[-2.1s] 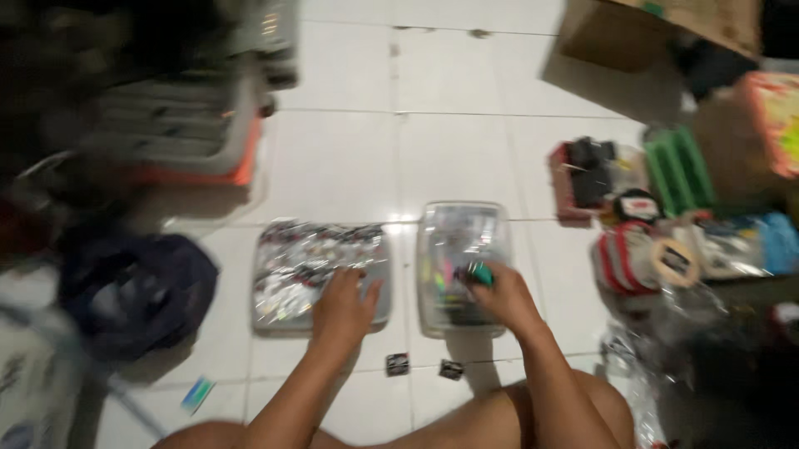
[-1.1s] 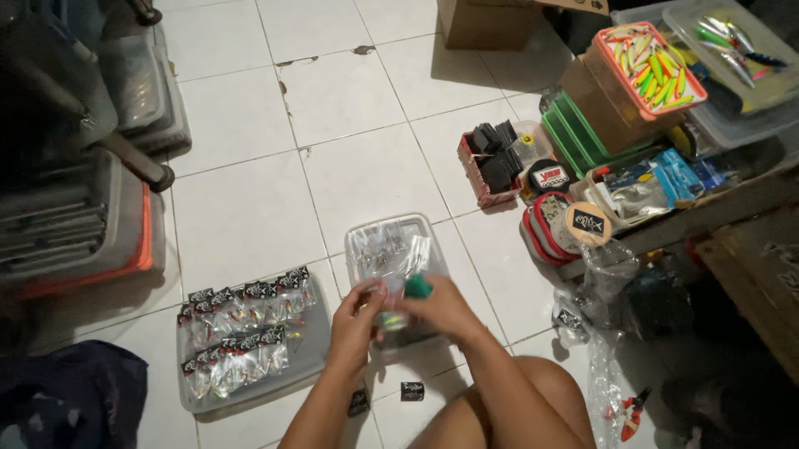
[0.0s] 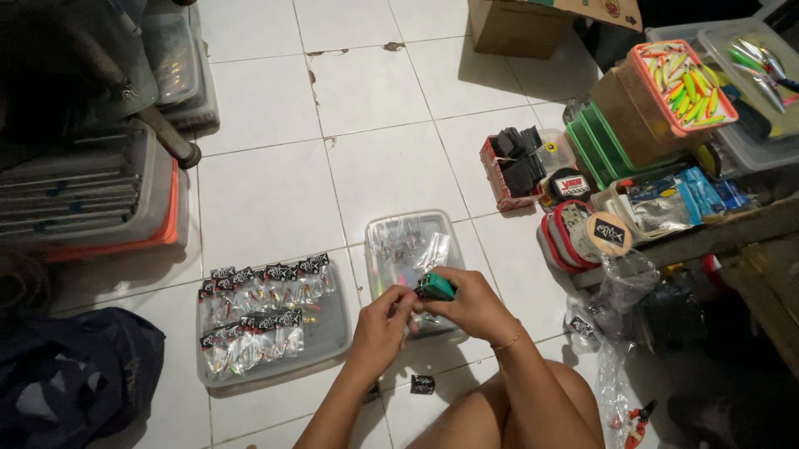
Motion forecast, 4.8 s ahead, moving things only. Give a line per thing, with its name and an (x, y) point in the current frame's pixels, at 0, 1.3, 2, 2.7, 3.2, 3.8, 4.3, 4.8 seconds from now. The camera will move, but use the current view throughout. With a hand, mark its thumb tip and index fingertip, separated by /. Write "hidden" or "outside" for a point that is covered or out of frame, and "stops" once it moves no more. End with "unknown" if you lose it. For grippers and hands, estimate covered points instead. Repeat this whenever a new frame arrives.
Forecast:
green stapler: (436, 287) (437, 279) (414, 302) (417, 288) (406, 290) (407, 285) (389, 295) (389, 294)
black header card: hidden (404, 288) (379, 316) (371, 316) stops
clear bag with fishing lure: (411, 307) (405, 315) (381, 338) (371, 344) stops
left hand: (409, 296)/(419, 302) (397, 295)/(411, 297) (370, 326)/(380, 323) (357, 328)/(360, 324) (358, 326)/(359, 323) (358, 324)/(359, 321) (359, 325)/(361, 320) (363, 325)/(366, 322)
right hand: (419, 309)/(423, 294) (409, 289)/(411, 282) (385, 312)/(390, 318) (428, 262)/(396, 266) (378, 311)/(381, 301) (406, 289)/(384, 279) (382, 313)/(375, 290) (380, 309)/(375, 293)

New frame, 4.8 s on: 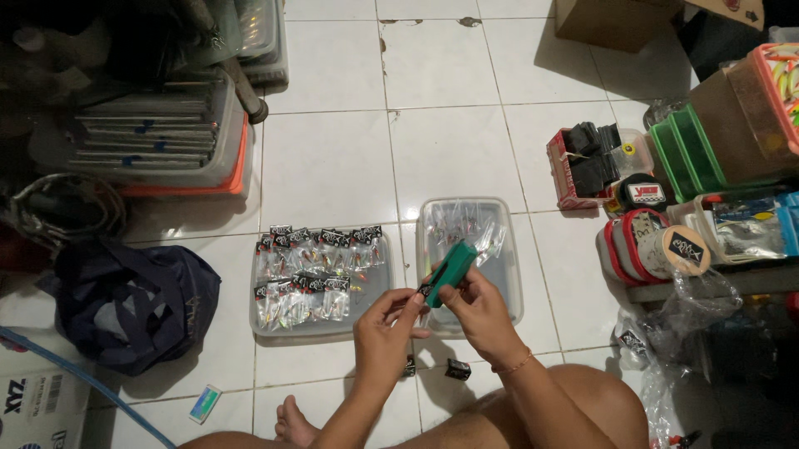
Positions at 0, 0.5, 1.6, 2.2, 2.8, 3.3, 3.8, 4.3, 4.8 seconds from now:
green stapler: (449, 273) (443, 273) (391, 368) (505, 236) (500, 238) (508, 242) (447, 298) (472, 272) (459, 277)
black header card: (424, 291) (420, 294) (343, 285) (353, 285) (348, 287) stops
clear bag with fishing lure: (421, 318) (417, 322) (340, 307) (353, 305) (348, 308) stops
clear bag with fishing lure: hidden hidden hidden hidden hidden (482, 262) (461, 278) (435, 299) (427, 303)
left hand: (419, 299)/(421, 297) (417, 303)/(416, 298) (338, 298)/(326, 282) (367, 293)/(350, 274) (406, 314)/(410, 302) (416, 315)/(413, 303) (424, 295)/(431, 273) (415, 287)/(435, 281) (433, 300)/(429, 290)
right hand: (440, 286)/(434, 270) (433, 286)/(429, 275) (401, 366)/(407, 368) (490, 242)/(509, 220) (478, 250)/(504, 240) (478, 256)/(487, 253) (425, 315)/(429, 302) (437, 279)/(450, 274) (425, 285)/(435, 280)

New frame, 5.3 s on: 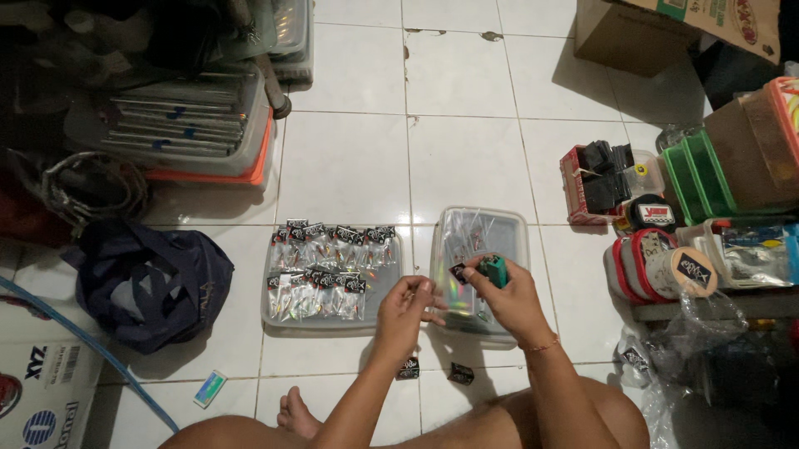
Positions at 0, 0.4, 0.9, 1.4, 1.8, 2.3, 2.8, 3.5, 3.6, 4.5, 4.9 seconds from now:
green stapler: (494, 271) (494, 272) (483, 277) (479, 278) (477, 279) (475, 278) (478, 261) (460, 265) (459, 265) (476, 279) (432, 301)
black header card: (458, 272) (456, 270) (448, 280) (443, 281) (436, 276) (436, 279) (429, 274) (432, 280) (432, 280) (435, 275) (375, 278)
clear bag with fishing lure: (432, 297) (435, 301) (438, 303) (437, 304) (433, 300) (430, 303) (424, 300) (425, 306) (425, 306) (433, 302) (373, 300)
left hand: (426, 284)/(431, 286) (429, 286)/(441, 289) (434, 289)/(446, 292) (438, 290)/(447, 291) (428, 284)/(438, 284) (428, 283)/(428, 279) (418, 279)/(419, 277) (425, 288)/(428, 281) (425, 287)/(427, 282) (429, 292)/(433, 286) (372, 293)/(368, 289)
right hand: (465, 270)/(469, 266) (461, 270)/(463, 264) (453, 281)/(455, 271) (449, 280)/(452, 272) (449, 280)/(450, 279) (447, 280)/(449, 277) (492, 255)/(465, 250) (445, 279)/(441, 265) (444, 279)/(442, 263) (440, 278)/(447, 283) (424, 319)/(421, 303)

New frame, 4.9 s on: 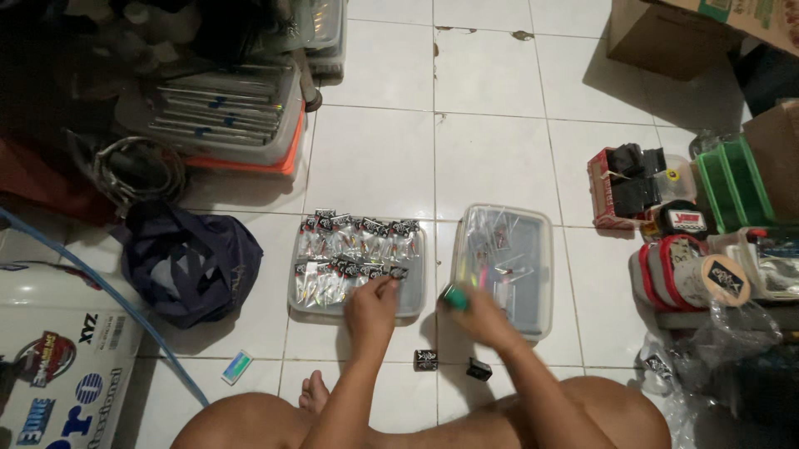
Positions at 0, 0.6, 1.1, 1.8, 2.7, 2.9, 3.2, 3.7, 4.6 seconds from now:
green stapler: (454, 297) (420, 355) (554, 260) (594, 256) (506, 277) stops
black header card: hidden hidden hidden (560, 248) (468, 280) (467, 283) (464, 283) (460, 279) (458, 279)
clear bag with fishing lure: hidden hidden hidden (505, 272) (459, 306) (460, 307) (459, 308) stops
left hand: (395, 286)/(391, 282) (406, 286)/(403, 271) (472, 291)/(470, 283) (505, 254)/(512, 254) (456, 293)/(465, 293) (460, 296)/(470, 295) (458, 294)/(466, 293) (451, 288)/(454, 285) (448, 287)/(448, 284)
right hand: (445, 314)/(443, 299) (429, 361)/(433, 355) (536, 261)/(540, 259) (563, 248)/(565, 244) (474, 277)/(476, 278) (473, 280)/(472, 280) (474, 280)/(473, 273) (476, 277)/(477, 281) (491, 271)/(485, 270)

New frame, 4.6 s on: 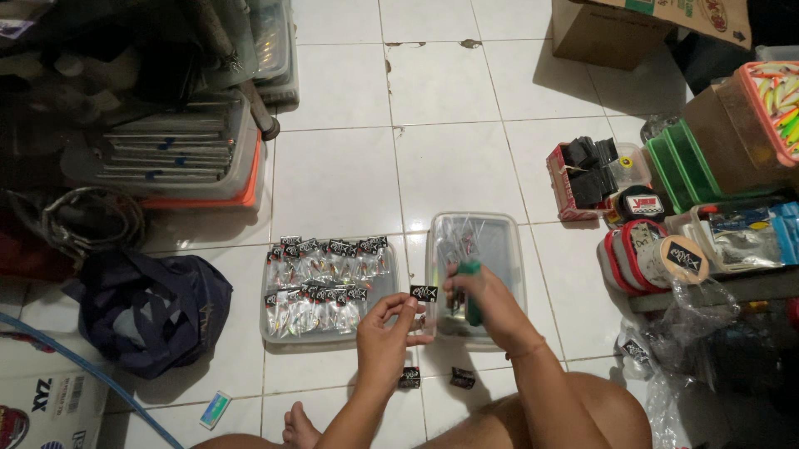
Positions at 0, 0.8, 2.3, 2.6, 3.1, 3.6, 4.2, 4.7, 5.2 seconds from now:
green stapler: (469, 289) (448, 269) (481, 272) (470, 281) (405, 376) (511, 255) (564, 257) (557, 256) (523, 263)
black header card: (423, 293) (421, 291) (332, 288) (356, 292) (360, 294) hidden hidden hidden hidden
clear bag with fishing lure: (421, 321) (420, 318) (336, 311) (355, 314) (361, 315) hidden hidden hidden hidden
black header card: hidden hidden hidden hidden hidden (491, 254) (545, 248) (538, 247) (504, 261)
clear bag with fishing lure: hidden hidden hidden hidden hidden hidden (466, 238) (462, 242) (471, 272)
left hand: (413, 302)/(415, 298) (411, 302)/(414, 298) (334, 303)/(327, 296) (355, 305)/(351, 302) (368, 312)/(364, 298) (417, 295)/(413, 281) (474, 256)/(465, 222) (455, 239)/(453, 226) (480, 257)/(478, 248)
right hand: (452, 281)/(448, 280) (440, 282)/(428, 271) (460, 279)/(468, 277) (443, 284)/(452, 291) (422, 376)/(418, 378) (493, 257)/(495, 251) (545, 253)/(545, 247) (538, 254)/(538, 248) (504, 266)/(507, 260)

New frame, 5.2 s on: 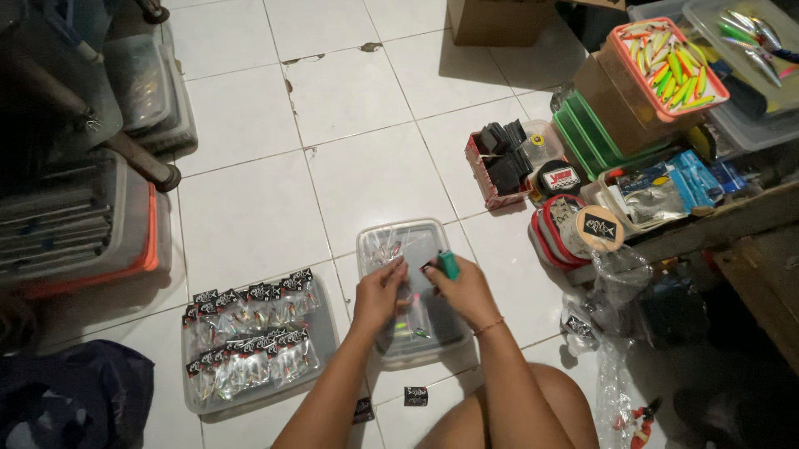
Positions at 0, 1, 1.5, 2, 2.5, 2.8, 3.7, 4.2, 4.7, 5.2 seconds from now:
green stapler: (447, 264) (366, 318) (366, 325) (363, 332) (372, 324) (372, 327) (371, 329) (384, 307) (352, 315) (361, 313)
black header card: (428, 267) (332, 330) (337, 338) (336, 340) (334, 336) (334, 339) (333, 339) (330, 335) (329, 336) (340, 337)
clear bag with fishing lure: (399, 284) (315, 353) (339, 362) (336, 366) (334, 363) (333, 368) (333, 368) (331, 366) (332, 365) (339, 367)
left hand: (405, 268)/(403, 257) (309, 349)/(324, 340) (328, 350)/(344, 342) (333, 352)/(345, 344) (328, 352)/(335, 340) (325, 351)/(332, 343) (326, 349)/(330, 343) (318, 349)/(320, 342) (323, 349)/(323, 341) (334, 349)/(335, 339)
right hand: (429, 273)/(432, 264) (332, 328)/(332, 322) (332, 340)/(336, 333) (330, 344)/(336, 340) (342, 335)/(345, 332) (340, 339)/(344, 338) (340, 338)/(344, 338) (393, 284)/(367, 290) (340, 338)/(337, 321) (346, 334)/(346, 322)

